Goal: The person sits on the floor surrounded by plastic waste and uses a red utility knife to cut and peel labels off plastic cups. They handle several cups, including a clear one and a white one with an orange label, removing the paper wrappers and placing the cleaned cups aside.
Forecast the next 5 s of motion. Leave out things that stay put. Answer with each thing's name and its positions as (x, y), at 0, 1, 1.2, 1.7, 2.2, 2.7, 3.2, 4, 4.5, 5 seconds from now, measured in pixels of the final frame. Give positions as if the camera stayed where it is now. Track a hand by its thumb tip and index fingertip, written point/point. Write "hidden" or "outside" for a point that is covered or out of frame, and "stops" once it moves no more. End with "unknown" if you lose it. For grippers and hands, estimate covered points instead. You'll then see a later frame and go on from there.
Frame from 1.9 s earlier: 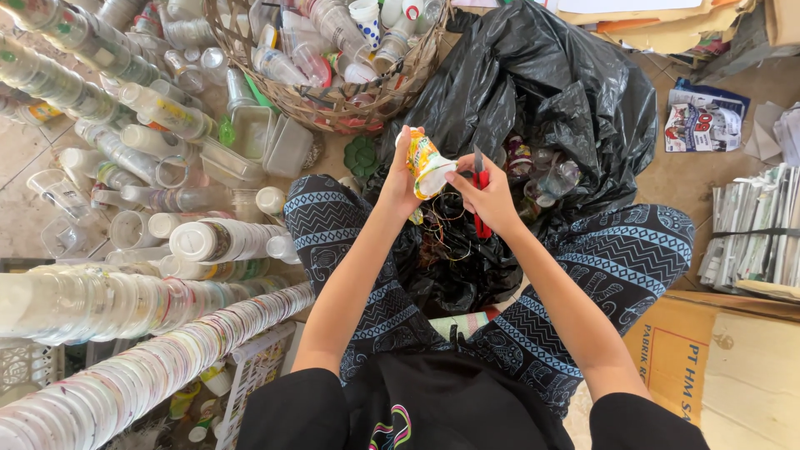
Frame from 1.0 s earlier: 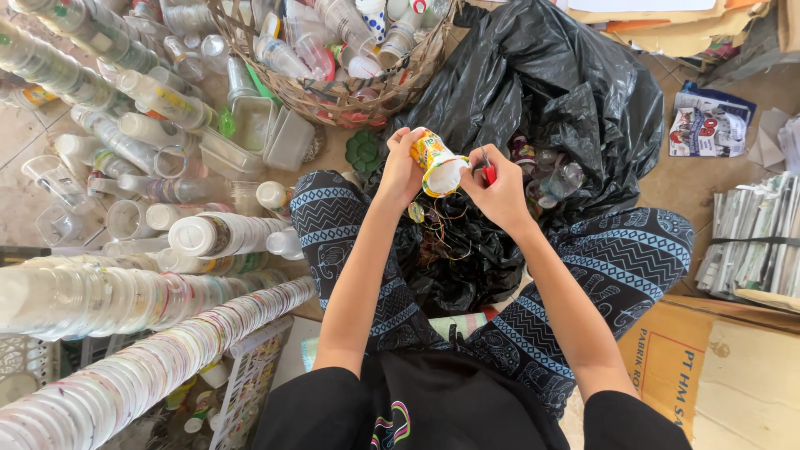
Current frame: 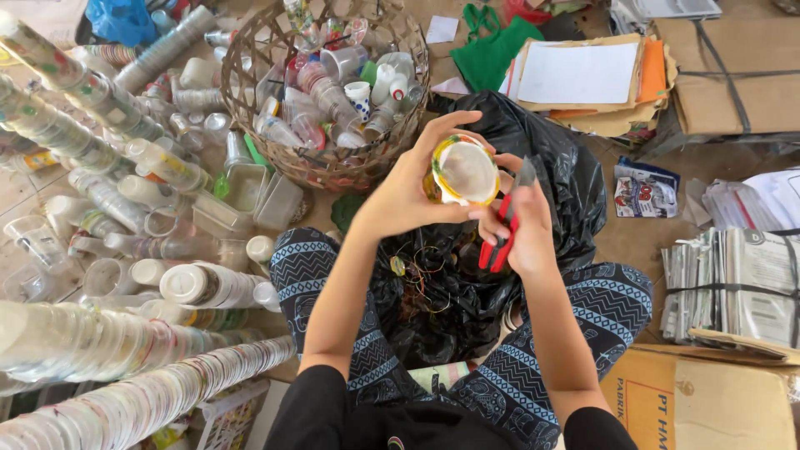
white plastic cup with orange label: (461, 171) (458, 242) (462, 244) (479, 233) (484, 234) (479, 221) (448, 231) (449, 156) (426, 181) (429, 191)
red utility knife: (504, 222) (511, 233) (516, 230) (518, 224) (519, 229) (513, 219) (517, 230) (492, 245) (484, 240) (486, 248)
left hand: (485, 220)/(475, 113) (457, 186)/(476, 177) (467, 192)/(481, 178) (482, 199)/(486, 199) (481, 198)/(484, 200) (479, 196)/(479, 198) (451, 177)/(476, 173) (465, 184)/(445, 146) (459, 191)/(410, 166) (459, 202)/(405, 164)
right hand: (529, 189)/(498, 161) (501, 231)/(489, 194) (506, 226)/(508, 187) (516, 225)/(538, 174) (506, 230)/(533, 189) (504, 214)/(525, 173) (484, 210)/(486, 219) (537, 202)/(493, 180) (467, 240)/(484, 231) (467, 247)/(476, 238)

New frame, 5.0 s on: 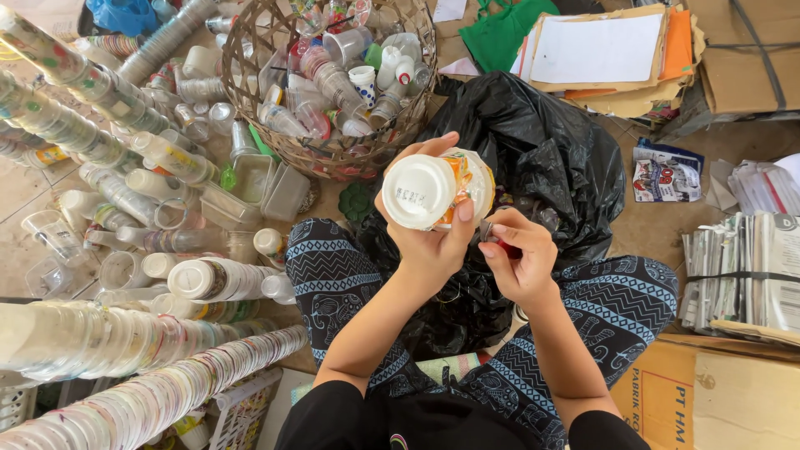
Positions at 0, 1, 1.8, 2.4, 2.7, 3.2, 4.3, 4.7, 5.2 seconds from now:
white plastic cup with orange label: (440, 190) (442, 195) (421, 177) (441, 184) (449, 192) (447, 202) (436, 197) (430, 204) (422, 216)
red utility knife: (501, 244) (495, 244) (477, 220) (504, 221) (514, 226) (511, 230) (499, 240) (500, 244) (498, 247)
thin strip of cup rim: hidden hidden hidden hidden hidden hidden (494, 248) (493, 251) (477, 272)
left hand: (473, 201)/(413, 160) (483, 204)/(407, 178) (457, 188)/(375, 169) (464, 196)/(409, 157) (470, 205)/(416, 159) (461, 221)/(421, 161) (484, 219)/(373, 146) (475, 211)/(404, 145) (474, 227)/(410, 162)
right hand: (481, 244)/(490, 233) (486, 248)/(491, 237) (467, 222)/(476, 222) (495, 218)/(505, 231) (505, 215)/(511, 230) (515, 223)/(508, 225) (483, 238)/(487, 231) (485, 243)/(496, 242) (493, 245)/(488, 240)

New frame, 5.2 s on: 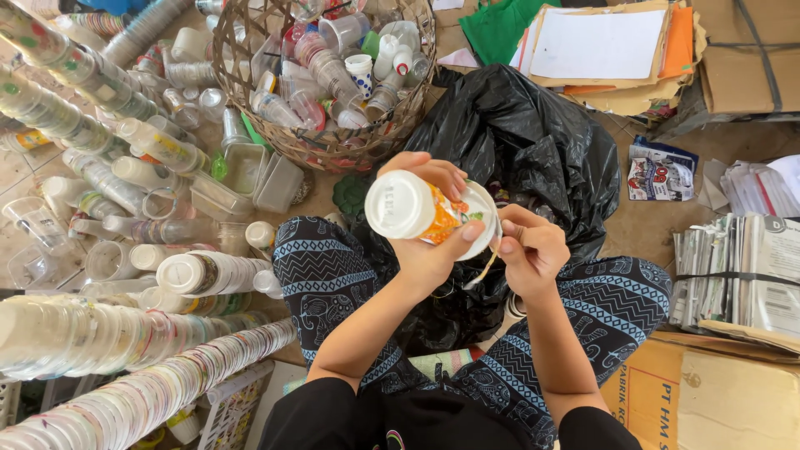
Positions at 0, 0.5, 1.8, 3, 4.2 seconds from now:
white plastic cup with orange label: (431, 211) (439, 201) (420, 182) (445, 181) (444, 211)
thin strip of cup rim: (484, 269) (480, 277) (474, 246) (485, 264) (516, 227)
left hand: (486, 225)/(420, 154) (489, 240)/(450, 164) (464, 201)/(421, 125) (467, 215)/(404, 123) (468, 235)/(379, 154)
right hand: (501, 242)/(496, 237) (504, 237)/(494, 234) (491, 239)/(499, 213) (502, 237)/(516, 218) (495, 242)/(504, 246)

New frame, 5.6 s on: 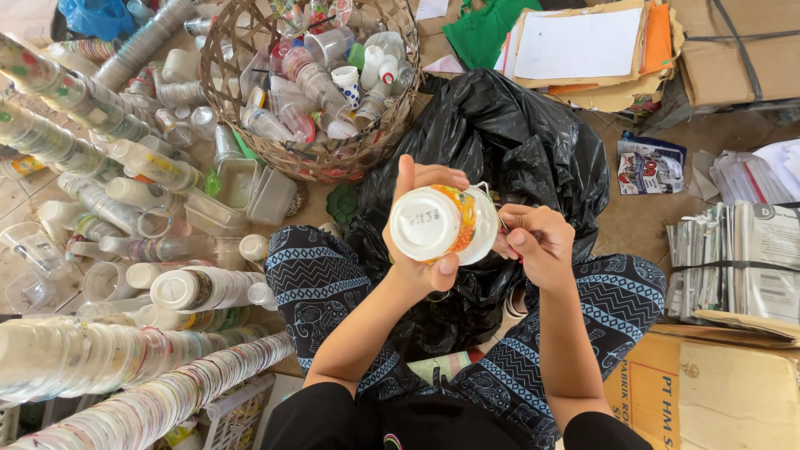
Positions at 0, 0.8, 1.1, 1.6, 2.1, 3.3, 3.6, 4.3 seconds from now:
white plastic cup with orange label: (445, 224) (434, 204) (426, 216) (412, 230) (407, 230) (429, 238) (423, 237) (430, 240)
red utility knife: (511, 241) (491, 253) (491, 252) (483, 257) (478, 256) (498, 260) (497, 260) (508, 256)
thin strip of cup rim: (482, 188) (500, 180) (481, 172) (476, 173) (468, 184) (497, 231) (501, 231) (513, 238)
left hand: (462, 261)/(401, 153) (419, 236)/(404, 142) (414, 250)/(389, 160) (437, 237)/(384, 174) (414, 229)/(378, 176) (447, 272)/(436, 192) (437, 270)/(437, 193) (440, 276)/(443, 196)
right hand: (513, 234)/(499, 220) (481, 258)/(483, 241) (484, 255)/(491, 243) (476, 263)/(480, 249) (472, 260)/(475, 246) (504, 251)/(489, 261) (507, 249)/(503, 252) (514, 251)/(505, 243)

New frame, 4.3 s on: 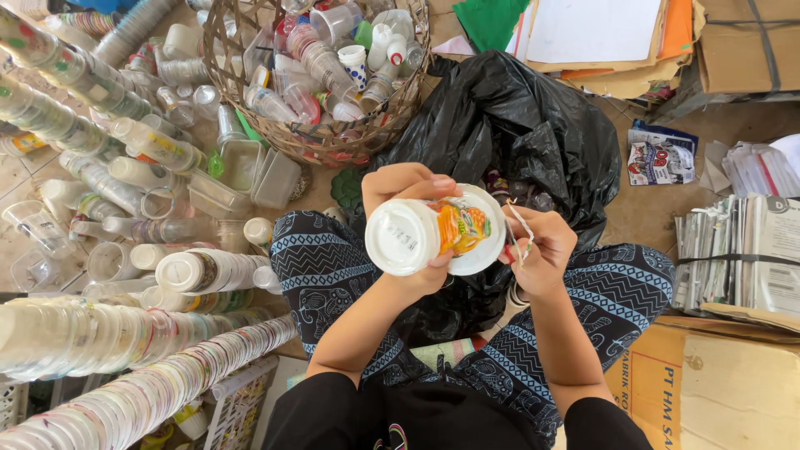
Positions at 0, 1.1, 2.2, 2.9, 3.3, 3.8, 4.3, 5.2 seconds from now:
white plastic cup with orange label: (436, 231) (414, 211) (412, 214) (418, 220) (423, 213) (438, 214) (438, 212) (446, 219)
red utility knife: (515, 247) (491, 235) (489, 240) (494, 249) (495, 249) (504, 246) (509, 250) (510, 248)
thin strip of cup rim: (521, 230) (514, 200) hidden hidden hidden hidden hidden hidden
left hand: (447, 269)/(450, 185) (469, 204)/(416, 177) (457, 211)/(392, 168) (463, 220)/(402, 173) (468, 216)/(418, 164) (490, 230)/(439, 157) (487, 230)/(437, 140) (499, 241)/(449, 151)
right hand: (521, 242)/(512, 234) (480, 236)/(482, 225) (487, 239)/(477, 227) (498, 238)/(486, 226) (497, 237)/(486, 226) (513, 234)/(503, 222) (509, 239)/(500, 227) (517, 230)/(507, 238)

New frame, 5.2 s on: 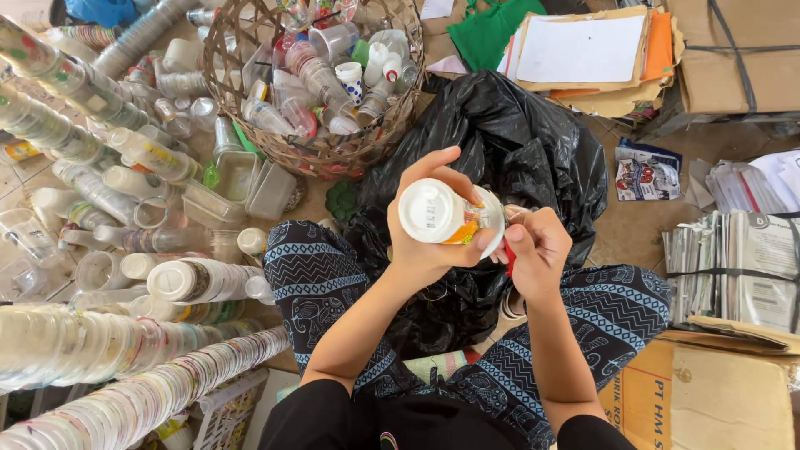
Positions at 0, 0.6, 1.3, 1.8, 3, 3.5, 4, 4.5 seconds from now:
white plastic cup with orange label: (450, 216) (440, 216) (440, 222) (449, 228) (460, 228) (457, 229) (413, 160) (430, 159)
red utility knife: (510, 249) (509, 250) (509, 250) (511, 249) (521, 249) (524, 245) (528, 230) (503, 215)
left hand: (501, 238)/(453, 152) (484, 235)/(439, 150) (486, 240)/(440, 162) (496, 253)/(456, 170) (501, 252)/(476, 171) (502, 256)/(472, 173) (381, 131)/(422, 128) (405, 135)/(447, 117)
right hand: (517, 230)/(507, 239) (507, 236)/(499, 232) (508, 234)/(502, 239) (517, 235)/(510, 245) (520, 228)/(521, 239) (523, 219)/(518, 227) (537, 203)/(524, 180) (503, 216)/(497, 175)

